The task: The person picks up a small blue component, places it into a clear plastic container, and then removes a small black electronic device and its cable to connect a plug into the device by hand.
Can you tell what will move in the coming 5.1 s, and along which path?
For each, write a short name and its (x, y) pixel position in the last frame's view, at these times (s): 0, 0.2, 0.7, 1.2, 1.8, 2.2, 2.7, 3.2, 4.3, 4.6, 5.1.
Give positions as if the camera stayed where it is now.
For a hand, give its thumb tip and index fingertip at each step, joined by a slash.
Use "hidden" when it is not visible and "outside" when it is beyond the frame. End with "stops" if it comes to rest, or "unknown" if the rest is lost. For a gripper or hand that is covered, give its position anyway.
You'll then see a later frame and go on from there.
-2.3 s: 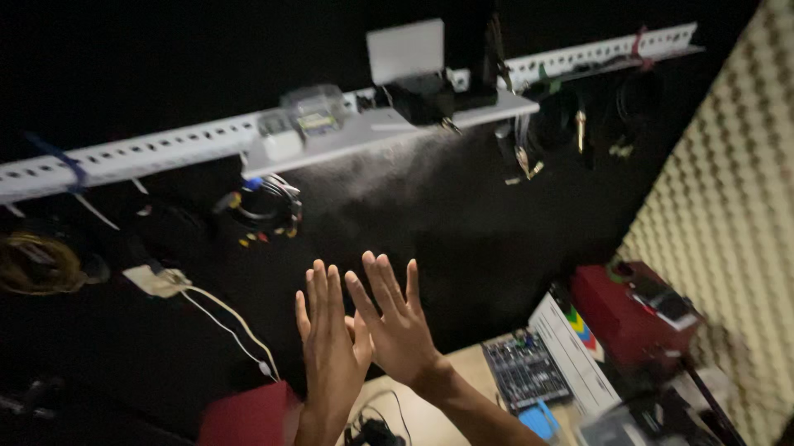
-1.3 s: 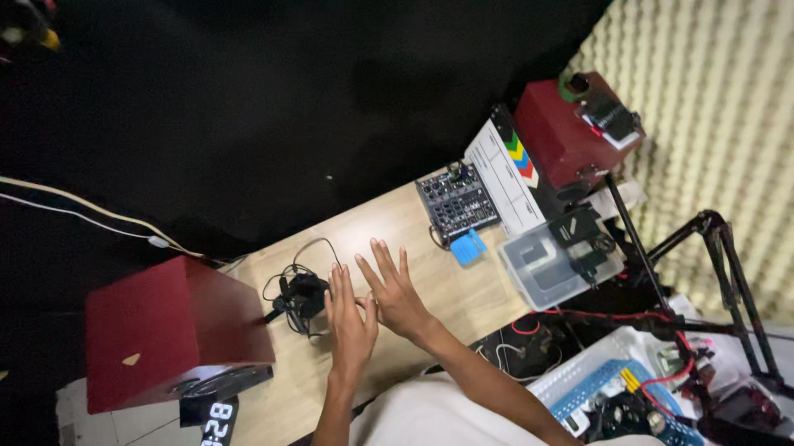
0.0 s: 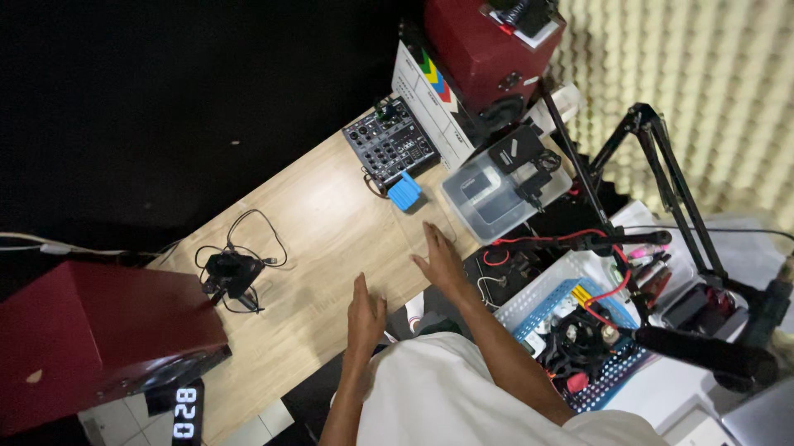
small blue plastic holder: (404, 192) (404, 192) (404, 192) (398, 186) (404, 185) (431, 182) (479, 164) (489, 161) (482, 200) stops
left hand: (382, 295)/(360, 273) (385, 299)/(364, 280) (386, 270)/(367, 248) (391, 209)/(384, 185) (394, 211)/(388, 182) (416, 209)/(415, 176) (465, 190)/(466, 159) (474, 187)/(478, 153) (499, 313)/(496, 299) (485, 343)/(480, 335) (470, 373)/(465, 355)
right hand: (413, 258)/(428, 221) (414, 233)/(436, 196) (402, 212)/(428, 175) (395, 208)/(419, 172) (397, 202)/(426, 169) (424, 200)/(457, 169) (471, 184)/(504, 153) (480, 177)/(515, 151) (485, 233)/(510, 211) (465, 265)/(487, 241) (438, 302)/(457, 277)

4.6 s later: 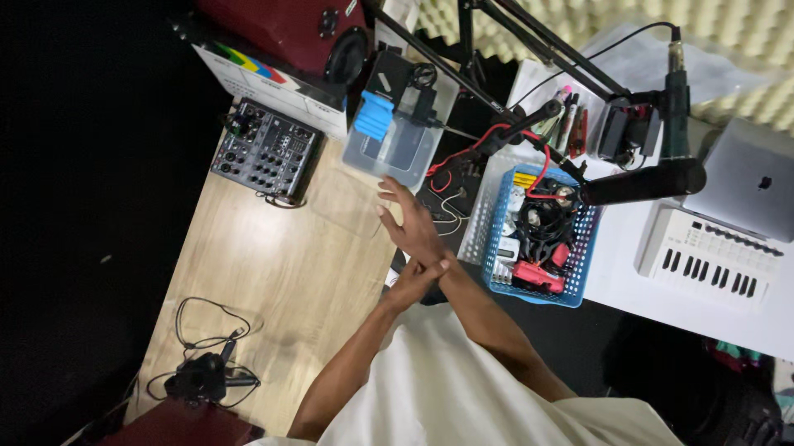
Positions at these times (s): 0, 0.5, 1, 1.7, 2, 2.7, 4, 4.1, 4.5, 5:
blue basket of tools and cables: (543, 235) (543, 235) (543, 235) (543, 235) (543, 235) (543, 235) (531, 266) (531, 266) (526, 260) (531, 249)
left hand: (443, 263)/(439, 255) (442, 298)/(434, 281) (434, 323)/(422, 294) (477, 275)/(463, 242) (504, 268)/(492, 234) (518, 288)/(503, 246) (513, 339)/(488, 314) (516, 338)/(487, 312) (506, 323)/(482, 303) (502, 285)/(473, 263)
right hand: (378, 211)/(386, 177) (373, 261)/(377, 228) (397, 285)/(402, 251) (530, 301)/(557, 273) (585, 300)/(620, 280) (636, 283)/(666, 268) (622, 227)/(607, 212) (624, 228)/(610, 214) (627, 231)/(608, 219) (650, 243)/(624, 228)

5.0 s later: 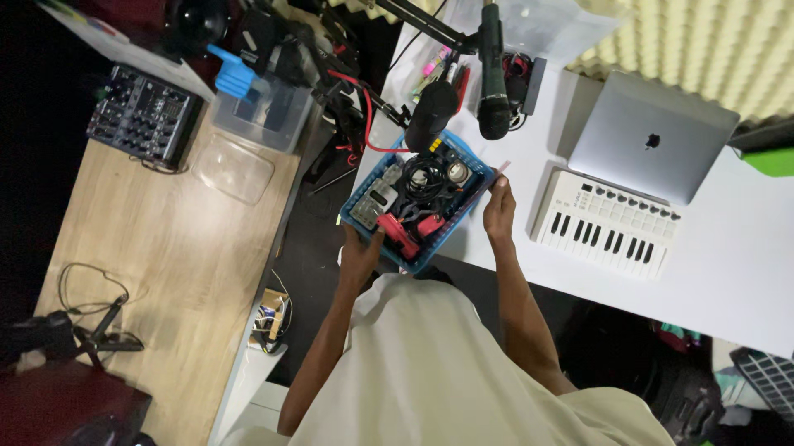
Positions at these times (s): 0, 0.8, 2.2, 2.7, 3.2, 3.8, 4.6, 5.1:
blue basket of tools and cables: (417, 199) (416, 173) (377, 201) (348, 219) (295, 250) (209, 306) (44, 337) outside
left hand: (382, 230)/(357, 213) (376, 175)/(350, 144) (316, 219)/(304, 191) (292, 248)/(271, 220) (248, 298)/(216, 276) (169, 371)/(134, 362) (4, 413)/outside outside
right hand: (503, 179)/(487, 170) (498, 212)/(488, 200) (437, 197)/(437, 168) (409, 208)/(404, 181) (351, 220)/(334, 196) (256, 257)/(234, 234) (94, 272)/(65, 249) (8, 247)/outside

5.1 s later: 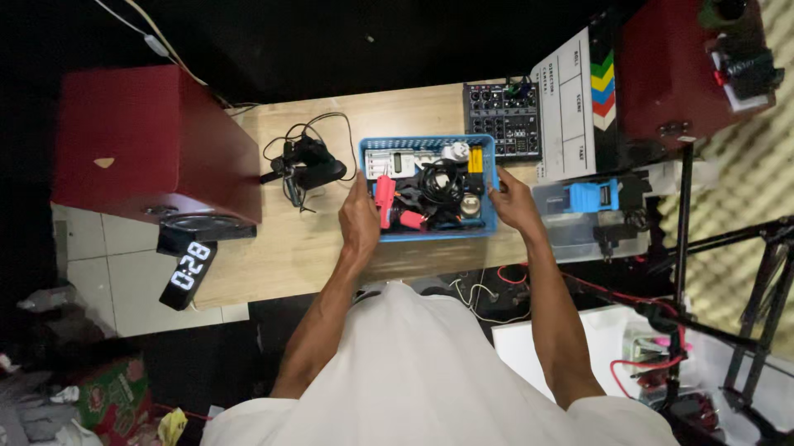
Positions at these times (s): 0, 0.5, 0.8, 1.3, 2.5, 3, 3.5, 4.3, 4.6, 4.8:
blue basket of tools and cables: (428, 187) (416, 146) (412, 137) (411, 126) (412, 116) (414, 113) (402, 106) stops
black webcam with USB cable: (313, 165) (313, 165) (313, 165) (313, 165) (313, 165) (313, 165) (313, 165) (317, 152) (330, 152) (339, 153)
black mini tripod with clamp: (283, 172) (283, 172) (283, 172) (283, 172) (283, 172) (283, 172) (283, 172) (251, 145) (247, 149) (244, 150)
left hand: (368, 196)/(358, 170) (361, 153)/(353, 128) (356, 143)/(346, 117) (356, 127)/(348, 105) (355, 116)/(346, 94) (373, 130)/(354, 105) (364, 178)/(360, 159) (258, 145)/(244, 125) (263, 143)/(255, 128) (264, 142)/(262, 131)
right hand: (489, 189)/(490, 167) (475, 135)/(476, 114) (471, 126)/(471, 105) (474, 113)/(472, 91) (470, 107)/(474, 86) (468, 107)/(481, 86) (415, 109)/(424, 80) (297, 142)/(303, 122) (285, 142)/(296, 126) (282, 143)/(293, 130)

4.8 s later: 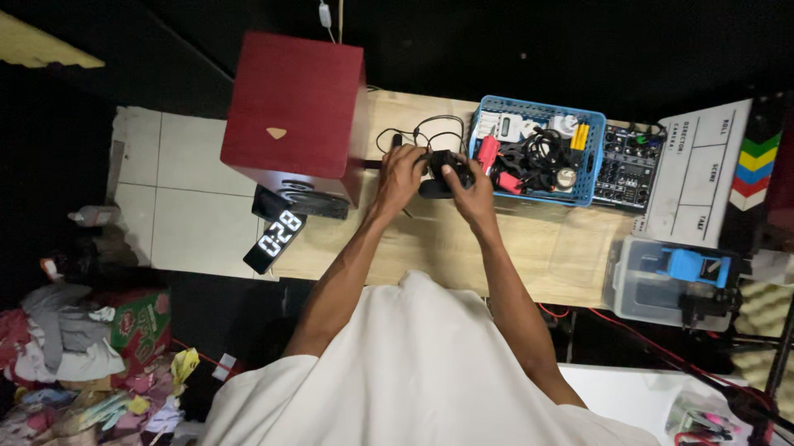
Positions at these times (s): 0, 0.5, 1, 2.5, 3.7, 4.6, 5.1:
black webcam with USB cable: (444, 175) (454, 206) (454, 216) (455, 214) (443, 212) (453, 219) (457, 219)
black mini tripod with clamp: (402, 164) (400, 213) (405, 222) (419, 228) (410, 224) (416, 224) (416, 223)
left hand: (423, 161)/(425, 150) (423, 202)/(419, 195) (422, 214)/(423, 201) (438, 224)/(452, 201) (434, 217)/(442, 196) (438, 220)/(449, 199) (440, 219)/(450, 196)
right hand: (446, 168)/(454, 156) (451, 204)/(457, 191) (455, 218)/(458, 197) (437, 223)/(458, 197) (437, 219)/(451, 196) (445, 227)/(457, 202) (448, 229)/(457, 203)

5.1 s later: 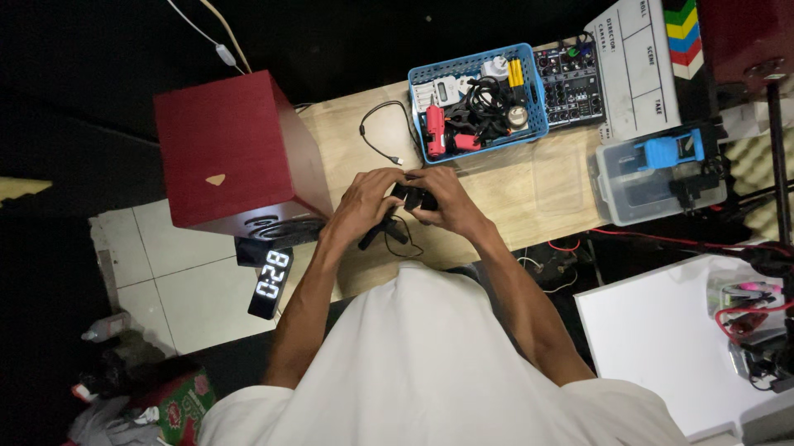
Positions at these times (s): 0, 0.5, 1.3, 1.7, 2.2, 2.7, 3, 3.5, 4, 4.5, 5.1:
black webcam with USB cable: (419, 198) (431, 196) (436, 175) (460, 183) (442, 230) (418, 233) (425, 228) (467, 217) (473, 210) (479, 215) (517, 238)
black mini tripod with clamp: (386, 216) (388, 212) (386, 207) (385, 205) (386, 199) (396, 203) (394, 208) (384, 205) (376, 181) (379, 188) (396, 199)
left hand: (401, 203)/(402, 179) (401, 204)/(399, 167) (393, 220)/(383, 209) (384, 214)/(381, 207) (383, 209)/(380, 203) (389, 212)/(387, 204) (386, 217)/(384, 209) (374, 214)/(374, 207) (368, 193)/(367, 186) (375, 207)/(365, 187) (504, 246)/(500, 208)
right hand: (414, 210)/(411, 183) (418, 207)/(423, 178) (419, 179)/(431, 155) (444, 182)/(459, 166) (433, 239)/(425, 212) (414, 246)/(397, 222) (417, 236)/(409, 213) (456, 220)/(462, 199) (464, 215)/(470, 189) (468, 220)/(479, 187) (499, 248)/(526, 206)

